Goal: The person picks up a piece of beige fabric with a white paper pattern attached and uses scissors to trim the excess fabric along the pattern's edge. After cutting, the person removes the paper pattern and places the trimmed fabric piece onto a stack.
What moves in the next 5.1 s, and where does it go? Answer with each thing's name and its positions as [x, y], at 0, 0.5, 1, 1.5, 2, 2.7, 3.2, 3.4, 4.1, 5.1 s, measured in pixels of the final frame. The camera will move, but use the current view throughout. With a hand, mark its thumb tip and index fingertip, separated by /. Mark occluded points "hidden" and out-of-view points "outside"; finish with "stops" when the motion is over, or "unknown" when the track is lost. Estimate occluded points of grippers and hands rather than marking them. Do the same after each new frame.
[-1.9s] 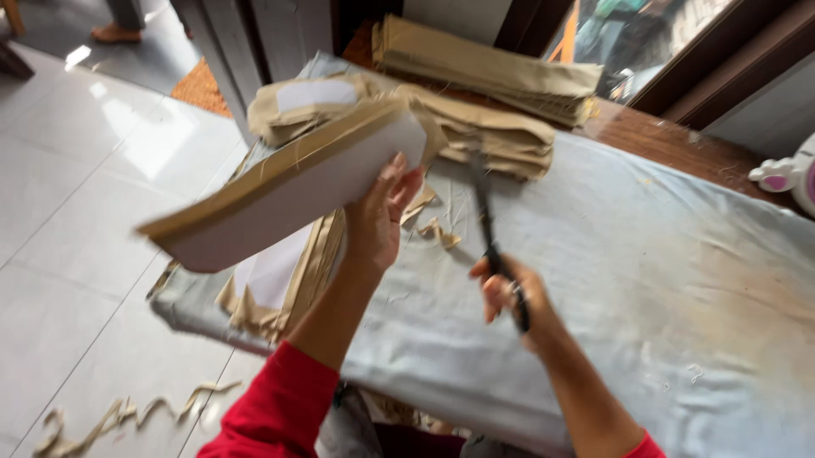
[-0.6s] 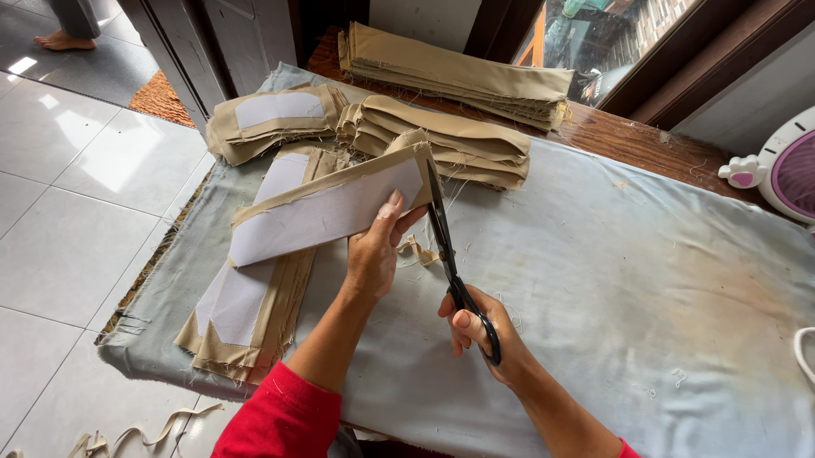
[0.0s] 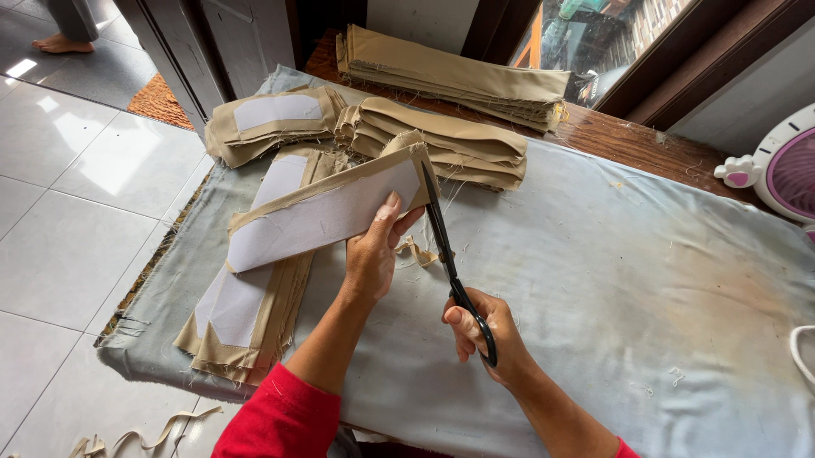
black tailor's scissors: [450, 261] [447, 261] [455, 257] [456, 257] [464, 255] [450, 266] [439, 274] [497, 246] [521, 255] [451, 267]
beige fabric piece with white backing: [329, 209] [325, 211] [335, 224] [339, 222] [350, 226] [292, 194] [319, 214] [377, 229] [454, 323] [367, 318]
left hand: [395, 199]/[391, 175] [397, 201]/[391, 182] [414, 211]/[406, 187] [414, 216]/[409, 189] [426, 223]/[425, 207] [357, 185]/[359, 184] [369, 205]/[389, 183] [425, 226]/[441, 236] [519, 356]/[504, 278] [396, 242]/[377, 207]
right hand: [447, 311]/[450, 325] [443, 312]/[447, 327] [452, 308]/[453, 323] [452, 310]/[453, 323] [455, 305]/[461, 325] [463, 321]/[460, 322] [438, 326]/[424, 327] [473, 296]/[457, 293] [525, 336]/[503, 327] [461, 319]/[446, 314]

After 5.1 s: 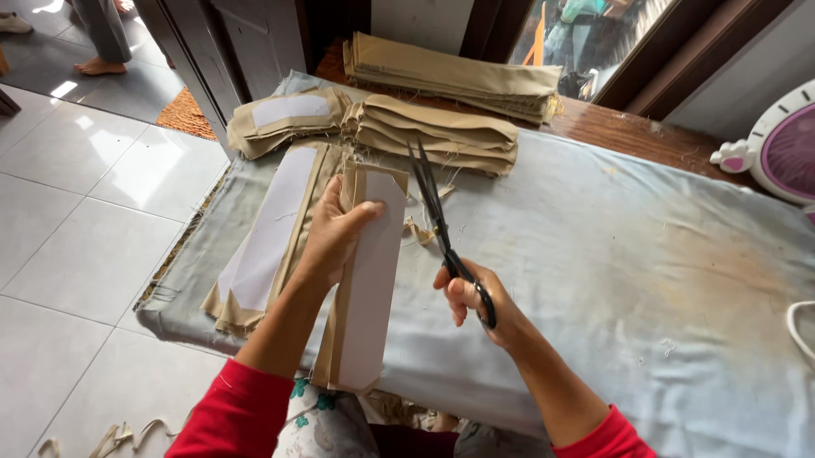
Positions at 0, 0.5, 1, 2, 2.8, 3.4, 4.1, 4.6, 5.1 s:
black tailor's scissors: [442, 237] [433, 243] [436, 243] [453, 224] [497, 216] [418, 249] stops
beige fabric piece with white backing: [364, 277] [360, 271] [362, 273] [377, 335] [386, 296] [295, 188] stops
left hand: [389, 209]/[372, 180] [381, 200]/[371, 183] [389, 206]/[380, 188] [435, 301]/[435, 257] [463, 290]/[463, 272] [348, 170]/[357, 174] [344, 175]/[357, 183] [350, 179]/[366, 182] [349, 177]/[366, 182]
right hand: [450, 282]/[438, 282] [440, 292]/[433, 292] [438, 288]/[438, 291] [452, 269]/[454, 271] [471, 260]/[470, 262] [433, 291]/[434, 300] [436, 291]/[445, 303] stops

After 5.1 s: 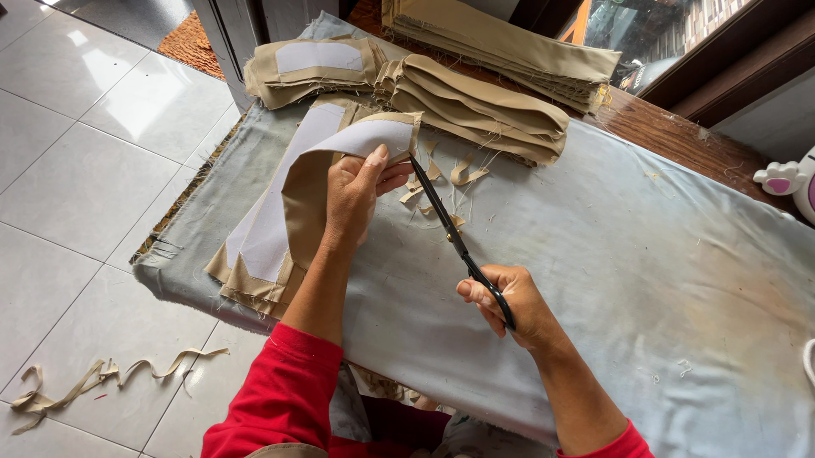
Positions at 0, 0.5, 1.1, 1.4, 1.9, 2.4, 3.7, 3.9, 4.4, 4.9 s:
black tailor's scissors: [456, 239] [458, 238] [457, 239] [458, 239] [457, 241] [641, 272] stops
beige fabric piece with white backing: [318, 153] [317, 151] [319, 153] [320, 153] [320, 155] [328, 173] [431, 253] [427, 249] [422, 259] [436, 272]
left hand: [386, 147]/[402, 155] [379, 141]/[393, 151] [385, 144]/[398, 153] [386, 145]/[400, 152] [388, 146]/[402, 155] [397, 172]/[405, 175] [408, 171]/[398, 126] [402, 162]/[377, 132] [387, 165]/[402, 176] [443, 186]/[447, 180]
right hand: [461, 287]/[469, 300] [460, 288]/[471, 300] [460, 286]/[470, 300] [460, 286]/[469, 299] [464, 289]/[471, 301] [633, 321]/[653, 333] [452, 189]/[449, 186] [438, 212]/[436, 207] [425, 227]/[435, 199] [460, 187]/[468, 170]

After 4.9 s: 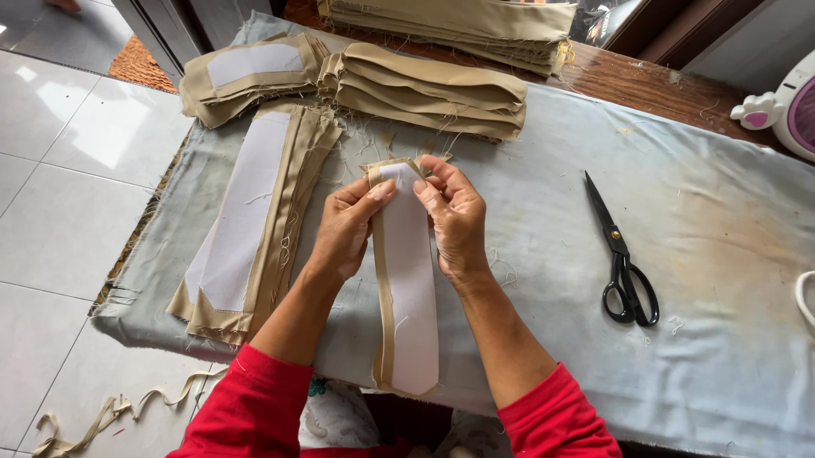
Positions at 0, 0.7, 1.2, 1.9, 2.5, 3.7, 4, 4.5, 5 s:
beige fabric piece with white backing: [405, 274] [398, 283] [391, 284] [413, 276] [415, 273] [366, 183] [334, 206] [346, 155] [454, 214]
left hand: [396, 184]/[401, 176] [394, 182]/[399, 187] [386, 191]/[383, 198] [400, 197]/[389, 189] [387, 201]/[383, 182] [334, 171]/[340, 155] [388, 207]/[391, 212] [431, 218]/[431, 190] [330, 168]/[342, 156]
right hand: [416, 182]/[422, 161] [412, 191]/[403, 179] [407, 194]/[394, 182] [409, 210]/[413, 195] [408, 219]/[407, 199] [446, 195]/[456, 207] [444, 200]/[454, 211] [460, 194]/[458, 200] [478, 185]/[465, 163]

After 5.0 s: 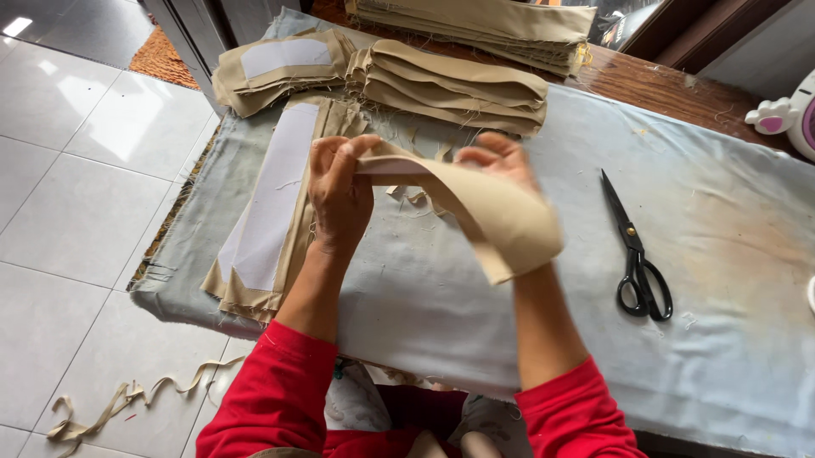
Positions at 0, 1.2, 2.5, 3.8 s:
beige fabric piece with white backing: [478, 204] [428, 214] [414, 209] [449, 282]
left hand: [360, 157]/[373, 145] [360, 162]/[351, 154] [332, 164]/[332, 134] [424, 190]/[429, 177]
right hand: [503, 176]/[489, 156] [452, 198]/[451, 203] [429, 212]/[431, 219] [428, 194]/[441, 223]

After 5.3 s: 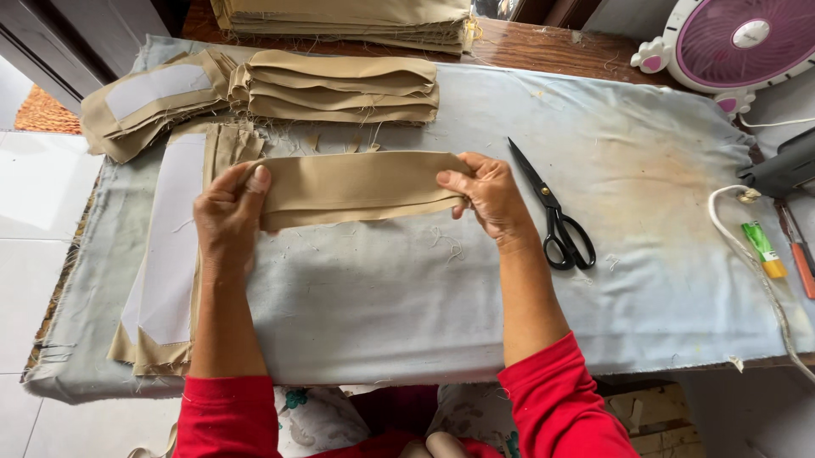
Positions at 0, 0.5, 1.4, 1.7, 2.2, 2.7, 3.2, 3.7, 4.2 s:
beige fabric piece with white backing: [360, 187] [356, 193] [362, 180] [350, 195] [366, 180] [370, 201] [357, 217] [370, 191] [361, 172]
left hand: [262, 171]/[265, 166] [251, 189]/[253, 185] [249, 191]/[255, 174] [239, 191]/[240, 182] [274, 189]/[273, 173] [285, 183]/[289, 182] [294, 186]/[297, 182] [290, 195]/[289, 182] [272, 184]/[274, 172]
right hand: [437, 176]/[441, 170] [453, 187]/[445, 179] [487, 164]/[479, 159] [492, 147]/[454, 141] [451, 158]/[441, 147] [443, 172]/[445, 172] [410, 210]/[400, 204] [448, 181]/[453, 165] [450, 178]/[444, 168]

